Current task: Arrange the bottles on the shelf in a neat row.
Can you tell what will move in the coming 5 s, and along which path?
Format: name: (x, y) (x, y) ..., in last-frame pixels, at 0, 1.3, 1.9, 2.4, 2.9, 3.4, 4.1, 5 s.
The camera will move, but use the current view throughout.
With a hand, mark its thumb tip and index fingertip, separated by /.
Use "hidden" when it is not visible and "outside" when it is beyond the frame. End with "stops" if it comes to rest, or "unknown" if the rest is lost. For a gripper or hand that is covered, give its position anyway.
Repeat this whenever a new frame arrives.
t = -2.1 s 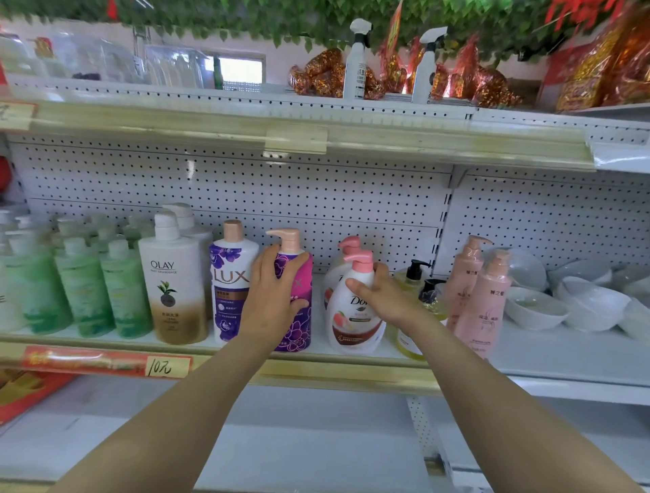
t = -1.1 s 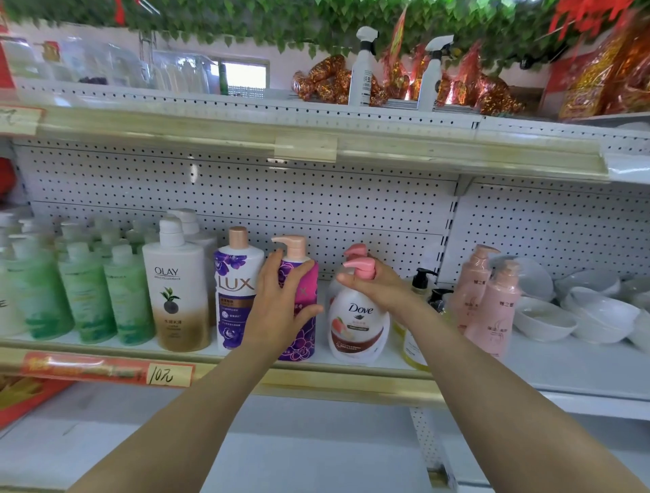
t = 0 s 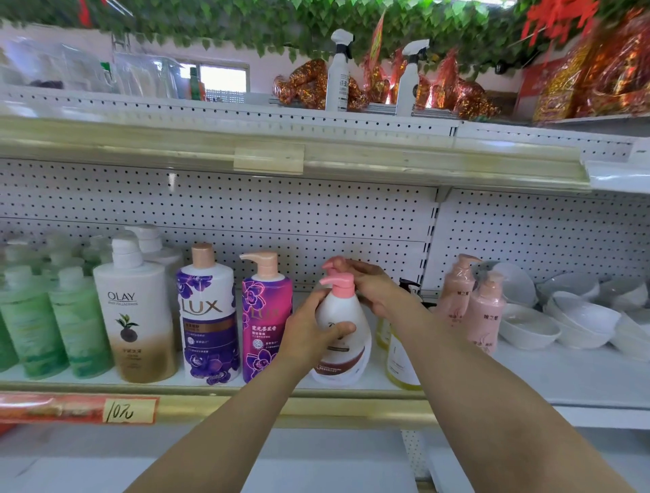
yellow bottle with black pump: (396, 315) (396, 315) (396, 315) (396, 315) (396, 315) (396, 315) (400, 312) (377, 310)
left hand: (352, 326)/(337, 293) (286, 300)/(250, 270) (293, 298)/(247, 270) (293, 297)/(254, 271) (287, 306)/(246, 266) (359, 337)/(320, 295) (351, 337)/(318, 300) (348, 338)/(315, 303)
right hand: (330, 263)/(325, 270) (335, 303)/(342, 293) (328, 340)/(342, 309) (328, 340)/(339, 307) (341, 327)/(366, 296) (402, 342)/(420, 317) (391, 345)/(408, 307) (381, 344)/(399, 307)

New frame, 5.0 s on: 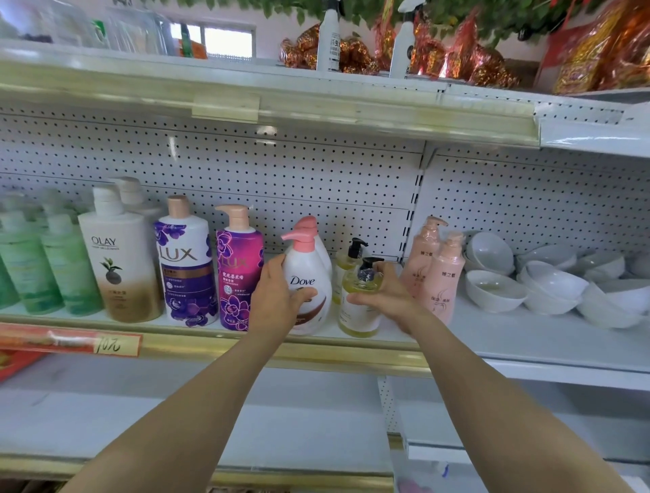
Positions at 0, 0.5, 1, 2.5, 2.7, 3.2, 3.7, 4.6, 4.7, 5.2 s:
pale pink pump bottle: (441, 285) (441, 285) (441, 285) (437, 293) (432, 293) (429, 290) (430, 295) (422, 291) stops
left hand: (314, 290)/(285, 257) (314, 291)/(288, 257) (316, 292)/(289, 258) (384, 303)/(376, 272) (385, 308)/(376, 278) (433, 291)/(417, 255) (442, 282)/(428, 262) (379, 303)/(373, 278) (377, 302)/(373, 277) (371, 306)/(371, 280)
right hand: (347, 298)/(369, 267) (340, 299)/(370, 274) (339, 298)/(375, 275) (432, 289)/(446, 274) (430, 296)/(441, 280) (426, 297)/(436, 285) (429, 303)/(434, 290) (423, 294)/(427, 278) stops

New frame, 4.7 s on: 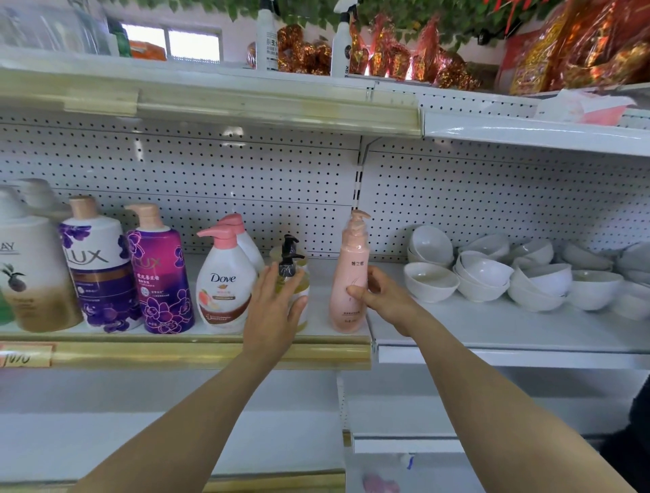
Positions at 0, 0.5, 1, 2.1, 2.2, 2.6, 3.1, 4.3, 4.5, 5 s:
pale pink pump bottle: (349, 283) (348, 281) (357, 280) (374, 282) (373, 282) (354, 283) (331, 283) (347, 283) (335, 285) (331, 283)
pale pink pump bottle: (350, 248) (350, 248) (350, 248) (328, 260) (326, 259) (324, 259) (311, 249) stops
left hand: (302, 297)/(299, 272) (295, 301)/(297, 275) (345, 213)/(335, 197) (341, 241)/(334, 229) (339, 242)/(333, 229) (339, 239)/(328, 220) (314, 246)/(304, 222) (332, 250)/(310, 222) (315, 277)/(301, 242) (304, 290)/(300, 250)
right hand: (347, 288)/(352, 271) (345, 287)/(352, 271) (356, 287)/(362, 272) (371, 283)/(380, 273) (370, 283)/(379, 272) (350, 286)/(360, 272) (329, 287)/(339, 273) (345, 288)/(356, 274) (334, 289)/(344, 275) (328, 288)/(339, 273)

